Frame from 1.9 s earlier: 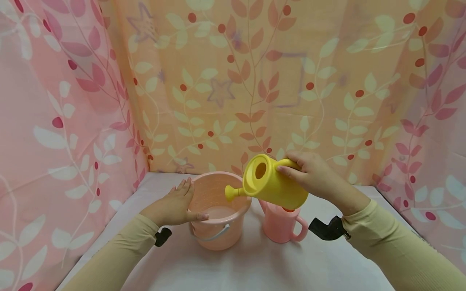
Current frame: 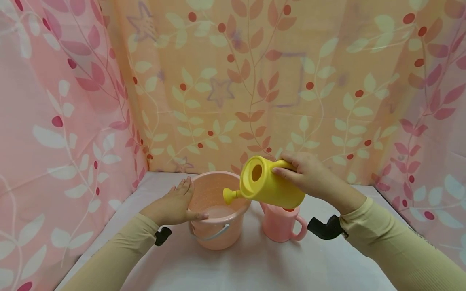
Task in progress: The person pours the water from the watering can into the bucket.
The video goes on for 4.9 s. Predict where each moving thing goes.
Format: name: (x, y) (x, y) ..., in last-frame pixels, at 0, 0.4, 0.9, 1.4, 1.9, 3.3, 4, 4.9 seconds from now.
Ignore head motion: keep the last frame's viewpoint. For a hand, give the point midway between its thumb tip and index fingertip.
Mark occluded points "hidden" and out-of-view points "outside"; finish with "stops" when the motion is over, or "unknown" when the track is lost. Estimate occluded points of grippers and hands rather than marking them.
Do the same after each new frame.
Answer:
right hand: (275, 174) (275, 175) (274, 177) (273, 178) (273, 178) (272, 177) (270, 177) (266, 177)

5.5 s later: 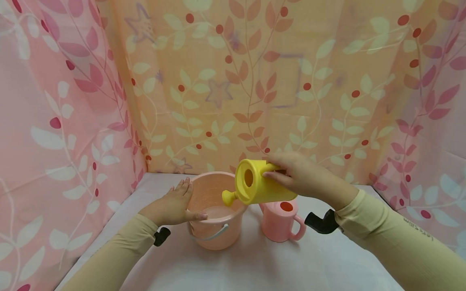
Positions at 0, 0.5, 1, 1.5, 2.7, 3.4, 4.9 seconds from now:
yellow watering can: (264, 182) (263, 180) (259, 178) (259, 177) (255, 175) (251, 174) (246, 167)
right hand: (265, 177) (265, 176) (262, 176) (262, 174) (260, 172) (254, 171) (251, 165)

